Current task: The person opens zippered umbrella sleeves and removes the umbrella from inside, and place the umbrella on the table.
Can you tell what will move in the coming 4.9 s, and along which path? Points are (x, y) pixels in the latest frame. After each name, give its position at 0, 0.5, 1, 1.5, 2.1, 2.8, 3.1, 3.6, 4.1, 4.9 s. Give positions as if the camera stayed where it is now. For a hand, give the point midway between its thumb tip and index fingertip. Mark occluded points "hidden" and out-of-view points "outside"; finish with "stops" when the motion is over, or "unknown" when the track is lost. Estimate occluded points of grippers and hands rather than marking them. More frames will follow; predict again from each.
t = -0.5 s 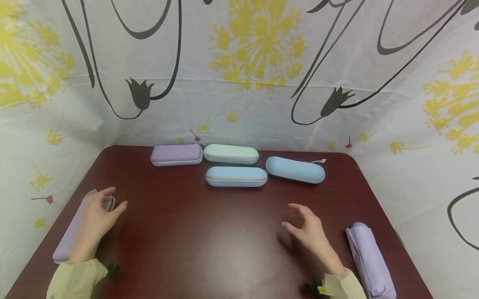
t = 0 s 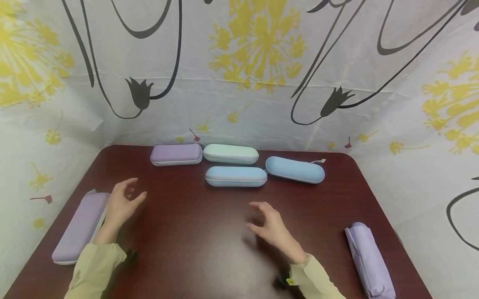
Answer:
purple zippered umbrella case: (177, 154) (177, 154) (177, 154) (177, 154) (178, 154) (178, 155) (177, 159) (175, 172) (173, 188) (173, 205)
left hand: (144, 186) (158, 175) (163, 162) (167, 155) (171, 154) (171, 156) (169, 161) (166, 174) (163, 189) (162, 206)
right hand: (253, 215) (227, 208) (210, 198) (202, 189) (197, 180) (198, 178) (200, 181) (201, 192) (203, 196) (198, 202)

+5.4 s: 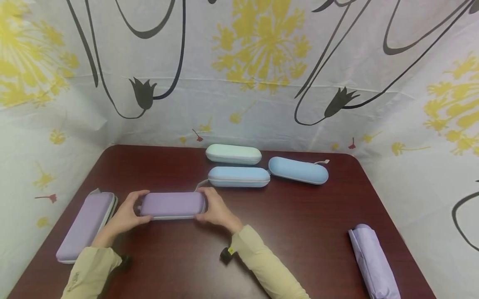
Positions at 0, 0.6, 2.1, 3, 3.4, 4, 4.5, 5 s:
purple zippered umbrella case: (173, 205) (187, 207) (238, 222) stops
left hand: (154, 206) (169, 206) (220, 218) stops
right hand: (201, 203) (215, 206) (268, 221) (267, 211) (267, 211) (267, 209) (275, 213) (279, 224)

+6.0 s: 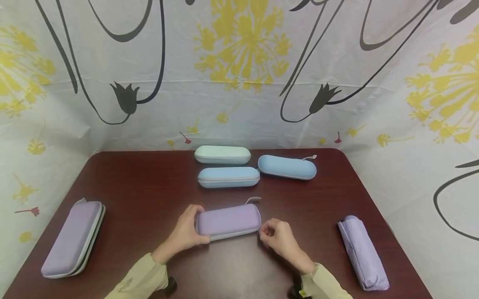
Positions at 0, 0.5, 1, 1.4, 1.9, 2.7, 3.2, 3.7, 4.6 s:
purple zippered umbrella case: (228, 222) (228, 222) (231, 223) (232, 225) (233, 228) (232, 231) (230, 232) (230, 233) (228, 237)
left hand: (211, 225) (212, 229) (217, 236) (222, 241) (225, 247) (226, 250) (228, 204) (244, 207) (228, 212)
right hand: (266, 234) (258, 233) (251, 236) (249, 240) (250, 242) (250, 248) stops

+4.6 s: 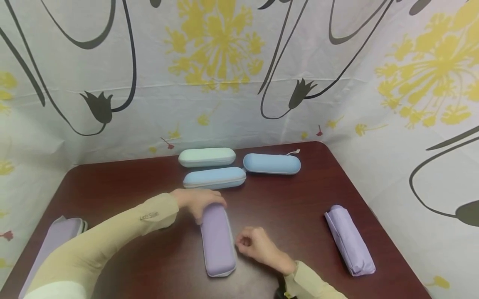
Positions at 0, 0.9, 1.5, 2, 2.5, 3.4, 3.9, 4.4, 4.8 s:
purple zippered umbrella case: (218, 239) (219, 237) (217, 233) (216, 231) (216, 230) (215, 225) (215, 224) (212, 224) (213, 221)
left hand: (216, 215) (209, 218) (205, 221) (203, 222) (202, 224) (203, 222) (201, 223) (197, 225) (197, 224)
right hand: (243, 245) (249, 243) (256, 242) (258, 238) (259, 237) (256, 240) (252, 242) (250, 238) (248, 235)

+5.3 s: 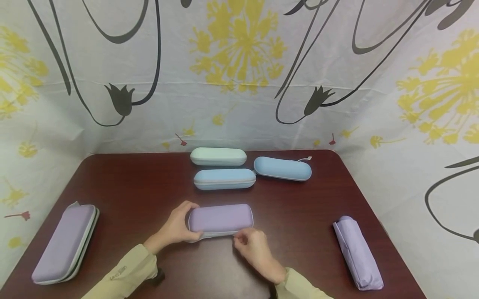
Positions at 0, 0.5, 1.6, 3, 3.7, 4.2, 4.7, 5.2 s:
purple zippered umbrella case: (221, 220) (221, 220) (221, 221) (221, 228) (221, 228) (217, 229) (212, 229) (210, 229)
left hand: (205, 221) (206, 222) (201, 220) (215, 200) (232, 211) (226, 213) (212, 218) (206, 220)
right hand: (240, 239) (226, 241) (244, 214) (246, 231) (240, 216) (240, 217) (241, 214) (230, 204)

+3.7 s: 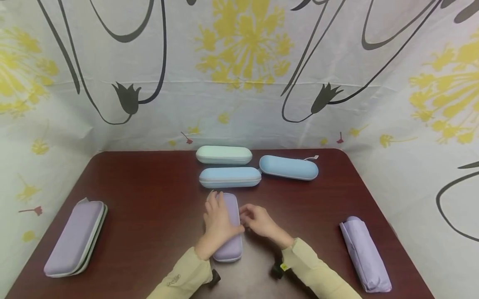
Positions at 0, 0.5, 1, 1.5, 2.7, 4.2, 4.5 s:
purple zippered umbrella case: (226, 227) (222, 228) (217, 227) (215, 227) (213, 227) (193, 225) (168, 222)
folded purple umbrella: hidden hidden (228, 228) (228, 228) (226, 227) (272, 217) (301, 223)
left hand: (237, 209) (231, 211) (217, 216) (211, 219) (209, 222) (185, 219) (159, 216)
right hand: (245, 215) (245, 215) (245, 213) (235, 203) (225, 206) (273, 191) (303, 198)

